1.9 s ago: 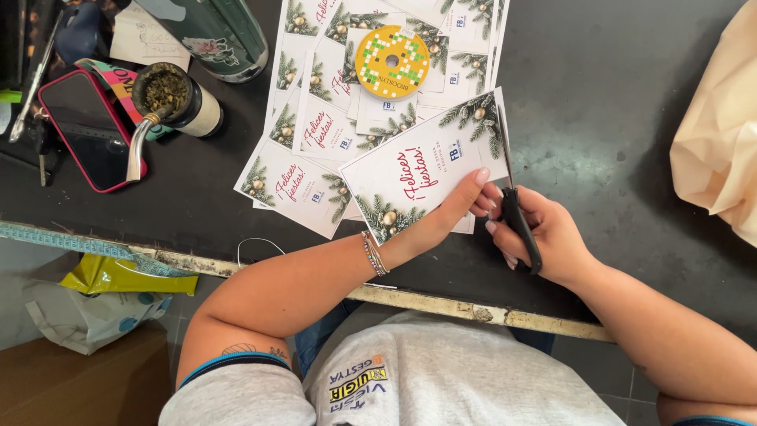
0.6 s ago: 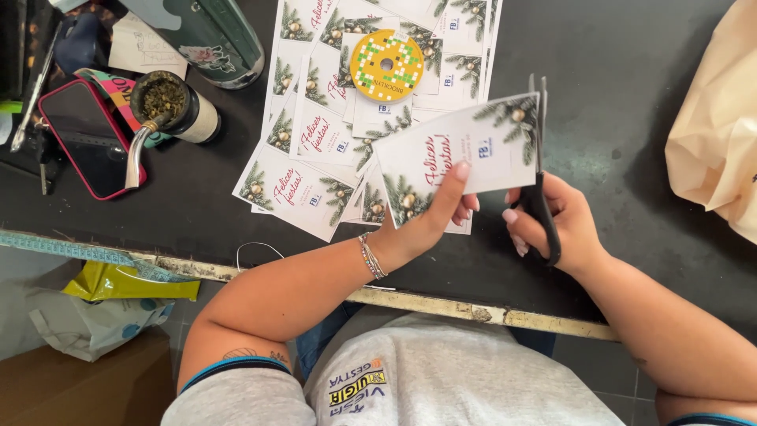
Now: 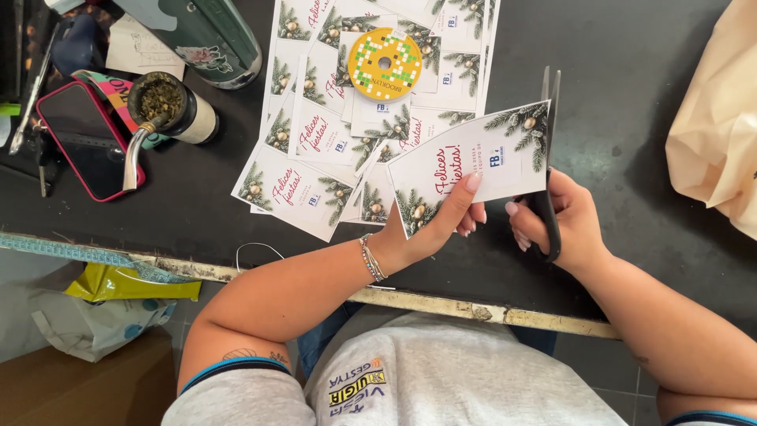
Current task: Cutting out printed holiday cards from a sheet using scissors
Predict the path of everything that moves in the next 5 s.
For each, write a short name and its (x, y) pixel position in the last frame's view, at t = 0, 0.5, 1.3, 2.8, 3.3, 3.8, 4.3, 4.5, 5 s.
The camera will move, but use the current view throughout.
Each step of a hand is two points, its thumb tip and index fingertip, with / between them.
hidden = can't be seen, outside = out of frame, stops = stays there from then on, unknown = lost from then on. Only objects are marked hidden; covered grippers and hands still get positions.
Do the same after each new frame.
black-handled scissors: (545, 180) (546, 179) (610, 137) (511, 189) stops
printed holiday card: (470, 163) (471, 165) (455, 145) (423, 95) stops
left hand: (482, 178)/(482, 218) (481, 178)/(484, 218) (460, 174)/(464, 149) (460, 142)/(451, 112) (466, 147)/(459, 120) stops
right hand: (509, 206)/(518, 201) (508, 203)/(517, 199) (559, 164)/(569, 156) (495, 228)/(493, 204) (497, 230)/(493, 212) stops

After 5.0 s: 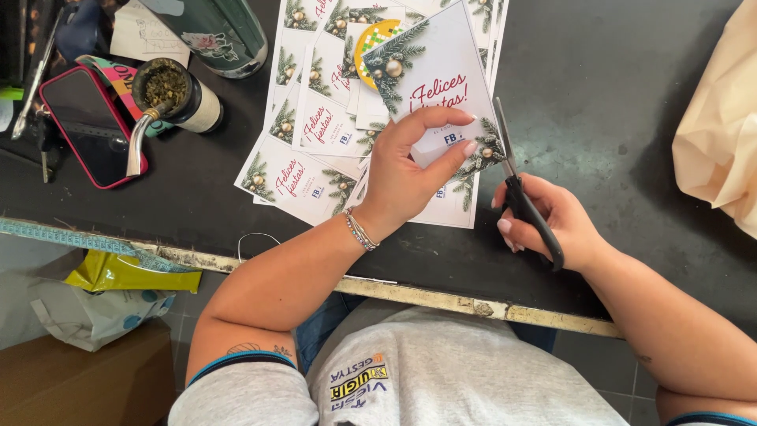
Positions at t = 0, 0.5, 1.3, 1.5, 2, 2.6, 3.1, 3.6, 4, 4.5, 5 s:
printed holiday card: (435, 91) (434, 92) (435, 92) (435, 91) (435, 92) (436, 91) (456, 117) (456, 118) (457, 120) (469, 136) (469, 137)
left hand: (470, 143)/(464, 113) (472, 148)/(458, 91) (470, 147)/(461, 90) (471, 146)/(461, 90) (471, 146)/(461, 89) (472, 147)/(461, 90) (486, 170)/(481, 113) (486, 171)/(482, 114) (487, 172)/(482, 116) (496, 187)/(491, 125) (497, 188)/(492, 127)

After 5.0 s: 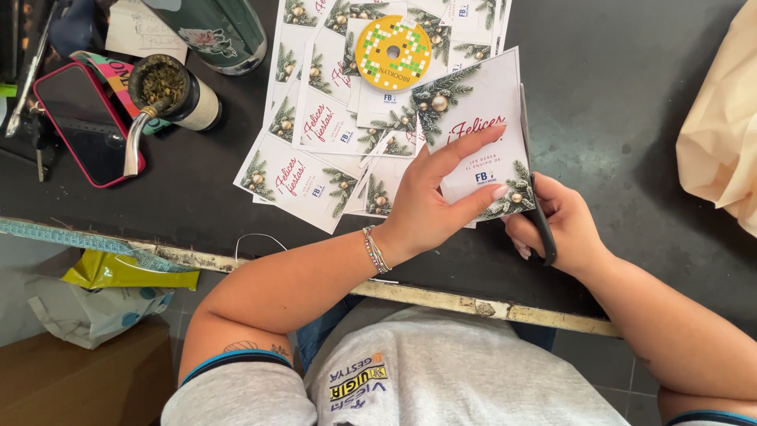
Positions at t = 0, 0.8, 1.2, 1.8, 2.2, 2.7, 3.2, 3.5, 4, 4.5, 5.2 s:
black-handled scissors: (532, 183) (540, 180) (540, 180) (532, 179) (545, 179) (544, 179) (544, 179) (545, 177) (595, 140) (688, 130) (566, 174)
printed holiday card: (474, 137) (487, 151) (487, 152) (479, 156) (495, 181) (496, 183) (496, 183) (494, 182) (492, 193) (529, 159) (469, 184)
left hand: (503, 189)/(498, 127) (507, 203)/(507, 141) (509, 204)/(508, 141) (471, 152)/(470, 104) (489, 177)/(488, 128) (489, 178)/(487, 128) (488, 179)/(487, 129) (492, 179)/(490, 128) (492, 175)/(497, 118) (464, 140)/(503, 120) (510, 190)/(497, 222)
right hand: (505, 218)/(511, 212) (505, 210)/(515, 207) (503, 212)/(515, 209) (503, 219)/(513, 207) (500, 214)/(509, 187) (500, 213)/(506, 185) (498, 214)/(506, 185) (499, 214)/(506, 186) (550, 171)/(562, 165) (600, 152)/(630, 143) (502, 207)/(532, 183)

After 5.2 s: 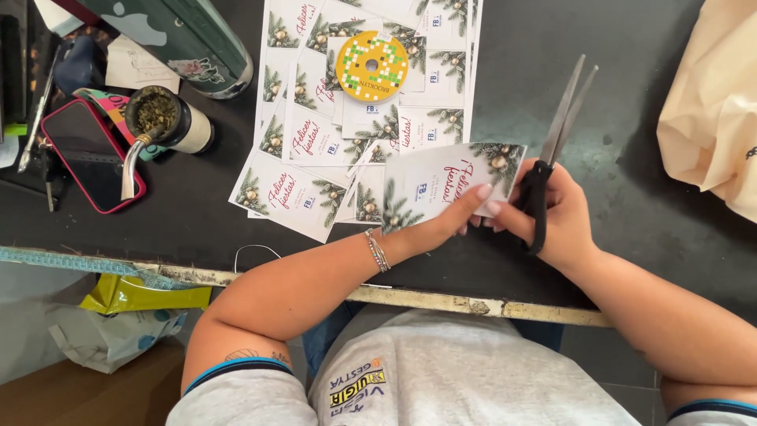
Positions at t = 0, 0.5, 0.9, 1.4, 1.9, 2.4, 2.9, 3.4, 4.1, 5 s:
black-handled scissors: (543, 169) (491, 200) (489, 201) (489, 202) (489, 200) stops
printed holiday card: (452, 186) (405, 166) (404, 169) (404, 173) (405, 173) (404, 171) (402, 171) (402, 171) (418, 180) (418, 183)
left hand: (491, 188)/(482, 221) (469, 171)/(478, 184) (468, 173)/(480, 184) (466, 173)/(479, 184) (465, 175)/(476, 186) (466, 176)/(476, 186) (470, 177)/(472, 196) (471, 177)/(474, 198) (483, 188)/(482, 212) (484, 192)/(482, 216)
right hand: (485, 206)/(512, 181) (467, 240)/(473, 215) (467, 237)/(472, 217) (466, 237)/(474, 221) (470, 230)/(478, 225) (473, 228)/(478, 223) (471, 228)/(474, 222) (471, 227)/(474, 223) (470, 225)/(477, 223) (463, 223)/(478, 225)

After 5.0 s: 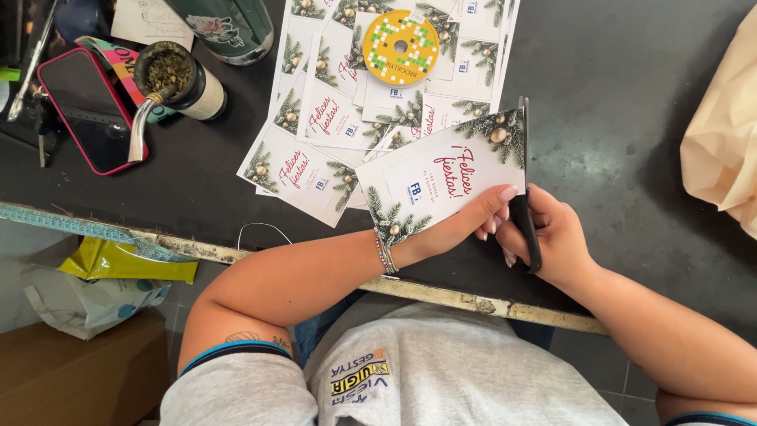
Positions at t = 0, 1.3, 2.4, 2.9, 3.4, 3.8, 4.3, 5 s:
black-handled scissors: (523, 195) (639, 142) (715, 89) (631, 104) (605, 118) (592, 90) (556, 35) (509, 54)
yellow ribbon spool: (401, 47) (401, 47) (352, 18) (334, 30) (315, 34) stops
printed holiday card: (445, 174) (511, 165) (572, 105) (516, 181) (507, 195) (504, 174) (467, 89) (448, 97)
left hand: (514, 190)/(508, 214) (512, 189)/(506, 194) (376, 47)/outside (435, 96)/(401, 35) (427, 103)/(387, 37) (412, 94)/(394, 35) (403, 86)/(411, 47) (441, 70)/(413, 18)
right hand: (488, 221)/(503, 224) (563, 179)/(599, 153) (629, 113)/(669, 101) (567, 164)/(596, 139) (553, 175)/(580, 151) (552, 149)/(574, 115) (523, 87)/(543, 62) (491, 108)/(517, 77)

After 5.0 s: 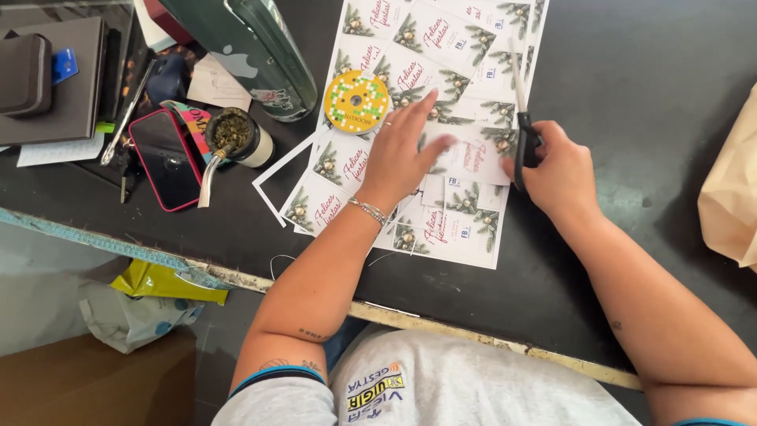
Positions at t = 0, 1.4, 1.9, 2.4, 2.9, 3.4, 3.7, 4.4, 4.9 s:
black-handled scissors: (523, 118) (581, 149) stops
printed holiday card: (467, 154) (424, 73) (396, 71) (394, 79) (479, 101) (464, 108) (464, 120) (368, 64) (388, 72)
printed holiday card: (459, 180) (465, 163) (455, 169) (446, 167) (467, 122) (463, 111) (463, 121) (364, 64) (385, 73)
printed holiday card: hidden hidden hidden hidden hidden (437, 149) (437, 149) (425, 134) (434, 138)
left hand: (459, 137)/(436, 91) (386, 97)/(389, 102) (367, 103)/(376, 105) (369, 107)/(379, 112) (436, 120)/(432, 121) (427, 117)/(423, 99) (443, 133)/(436, 104) (355, 83)/(361, 80) (381, 92)/(384, 87)
right hand: (507, 162)/(531, 135) (470, 197)/(479, 115) (454, 200)/(461, 117) (449, 170)/(455, 105) (501, 114)/(501, 88) (484, 129)/(486, 84) (478, 135)/(478, 114) (429, 163)/(432, 90) (442, 155)/(455, 70)

